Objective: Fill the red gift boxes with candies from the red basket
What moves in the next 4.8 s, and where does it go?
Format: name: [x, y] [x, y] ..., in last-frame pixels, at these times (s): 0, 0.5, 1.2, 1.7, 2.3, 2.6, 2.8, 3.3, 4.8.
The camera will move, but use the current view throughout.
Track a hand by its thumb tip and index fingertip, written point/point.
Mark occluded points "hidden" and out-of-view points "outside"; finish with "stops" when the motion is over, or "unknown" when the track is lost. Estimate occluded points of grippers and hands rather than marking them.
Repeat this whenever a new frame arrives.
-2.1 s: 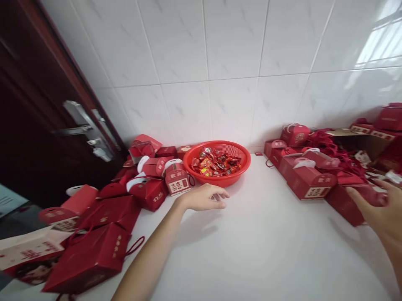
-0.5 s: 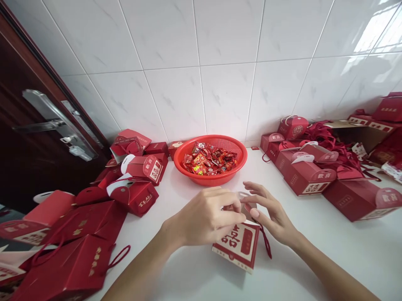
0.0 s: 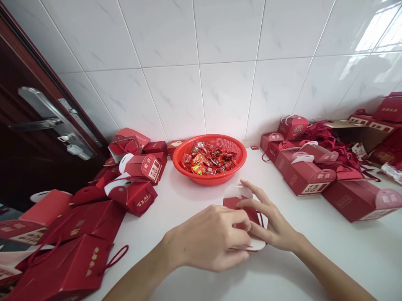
red gift box with cord handles: [244, 222] [238, 219] [226, 213] [226, 209] [224, 204] stops
left hand: [248, 250]/[246, 248] [239, 224]/[236, 217] [218, 242]/[223, 183] [213, 228]/[222, 201] [204, 172]/[208, 165] [205, 180]/[209, 172] [203, 180]/[205, 175] [219, 156]/[215, 147] [213, 148]/[215, 150]
right hand: [245, 221]/[238, 207] [254, 213]/[256, 211] [247, 221]/[236, 188] [240, 212]/[237, 188] [235, 153]/[234, 155] [219, 146]/[219, 147] [220, 150]/[219, 150] [217, 150]/[216, 149] [225, 149]/[231, 151]

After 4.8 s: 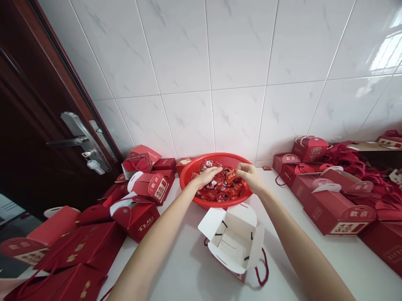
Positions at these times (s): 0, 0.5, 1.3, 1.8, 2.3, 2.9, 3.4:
left hand: [222, 169]/[225, 171] [218, 182]/[222, 178] [229, 184]/[231, 183] [227, 179]/[233, 177] [227, 167]/[230, 159] [227, 178]/[234, 175] [229, 194]/[233, 188]
right hand: [235, 172]/[242, 174] [238, 165]/[239, 165] [235, 167]/[235, 165] [234, 169]/[235, 163] [232, 170]/[235, 163] [235, 167]/[238, 162] [236, 167]/[238, 162]

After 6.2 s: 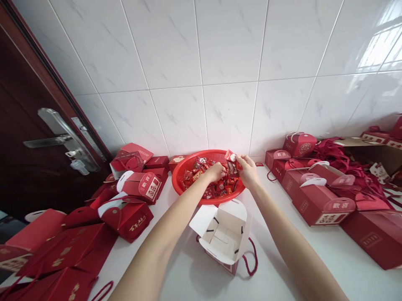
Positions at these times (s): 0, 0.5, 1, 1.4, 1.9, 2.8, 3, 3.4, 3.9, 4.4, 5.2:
red gift box with cord handles: [223, 237] [223, 237] [223, 237] [223, 237] [223, 237] [223, 237] [223, 237] [223, 237] [223, 237] [223, 237] [240, 252]
red candy packet with round white logo: [231, 156] [227, 180] [226, 216] [221, 227] [215, 249] [215, 249] [215, 249] [215, 249] [215, 249] hidden hidden
dark red wrapped candy: [240, 166] [245, 196] [250, 220] [237, 224] [237, 221] [230, 221] [227, 217] [218, 252] [218, 252] [218, 252] hidden
small red candy with white print: hidden [212, 185] [215, 196] [211, 191] [213, 198] [212, 196] [210, 197] [204, 200] [227, 216] [218, 245] hidden
left hand: [225, 174]/[226, 176] [219, 192]/[217, 179] [216, 208]/[216, 187] [211, 199]/[212, 183] [205, 194]/[205, 196] [208, 195]/[206, 185] [205, 194]/[204, 186] [199, 195]/[199, 186] [221, 212]/[223, 202] [206, 205]/[208, 201] [233, 265]/[242, 241]
right hand: [235, 155]/[238, 159] [232, 167]/[234, 169] [228, 198]/[231, 197] [221, 214]/[223, 216] [218, 210]/[226, 209] [213, 200]/[227, 208] [214, 198]/[222, 203] [218, 217]/[215, 213] [221, 210]/[218, 204] [225, 213]/[220, 207] [245, 235]/[242, 229]

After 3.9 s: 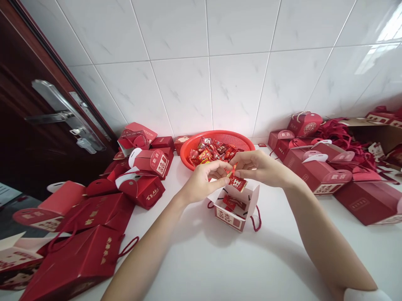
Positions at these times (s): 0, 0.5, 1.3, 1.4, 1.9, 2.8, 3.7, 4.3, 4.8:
red gift box with cord handles: [234, 206] [234, 206] [246, 213] [248, 214] [244, 211] [241, 206] [249, 214] [349, 207] [339, 200]
small red candy with white print: [237, 182] [229, 205] hidden hidden hidden hidden hidden hidden hidden
left hand: [232, 179]/[233, 171] [217, 175]/[217, 172] [244, 218]/[250, 202] [253, 229]/[255, 208] [243, 209]/[230, 201] [240, 200]/[236, 191] [261, 205]/[264, 173] [253, 196]/[257, 182] [253, 198]/[256, 191]
right hand: [232, 176]/[229, 172] [235, 180]/[230, 177] [251, 198]/[249, 194] [254, 196]/[251, 194] [252, 192]/[249, 190] [262, 204]/[264, 205] [249, 185]/[248, 183] [366, 182]/[368, 179] [359, 178]/[365, 179]

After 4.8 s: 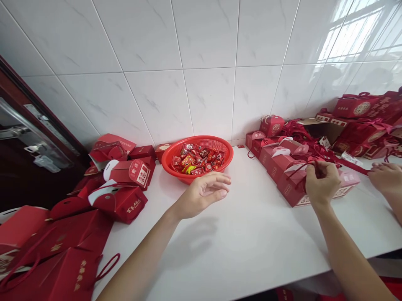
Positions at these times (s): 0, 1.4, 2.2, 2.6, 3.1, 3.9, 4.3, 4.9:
red gift box with cord handles: [131, 173] [130, 174] [225, 214] [223, 214] [216, 214] [214, 211] [214, 215] [209, 205]
left hand: [228, 192]/[231, 186] [134, 169]/[128, 169] [224, 196]/[232, 197] [234, 219]/[225, 226] [218, 192]/[211, 205] [192, 200]/[209, 196] [223, 241]/[216, 198] [219, 219]/[206, 199]
right hand: [309, 165]/[313, 165] [236, 198]/[239, 206] [248, 176]/[249, 183] [223, 202]/[223, 205] [219, 225]/[215, 204] [217, 224]/[220, 191] [224, 229]/[228, 189] [217, 202]/[223, 182]

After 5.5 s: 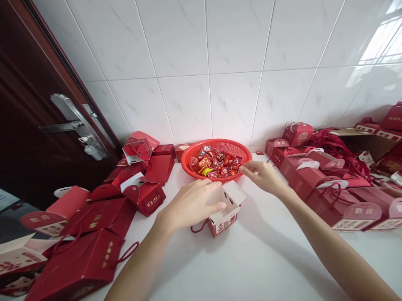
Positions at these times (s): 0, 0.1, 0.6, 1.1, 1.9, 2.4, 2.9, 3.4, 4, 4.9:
red gift box with cord handles: [222, 211] [221, 209] [222, 194] stops
left hand: [226, 202]/[223, 192] [221, 192]/[220, 182] [213, 175]/[213, 173] [212, 185]/[213, 174] [221, 156]/[218, 158] [218, 150]/[215, 157] [220, 151]/[211, 160] [216, 162]/[219, 161] [216, 162]/[218, 153] [225, 158]/[220, 160]
right hand: [239, 167]/[240, 174] [235, 160]/[235, 166] [223, 156]/[222, 158] [223, 157]/[222, 159] [223, 161]/[220, 159] [223, 158]/[229, 159] [221, 164]/[222, 163] [225, 160]/[225, 159] [225, 158]/[228, 155] [226, 161]/[220, 150]

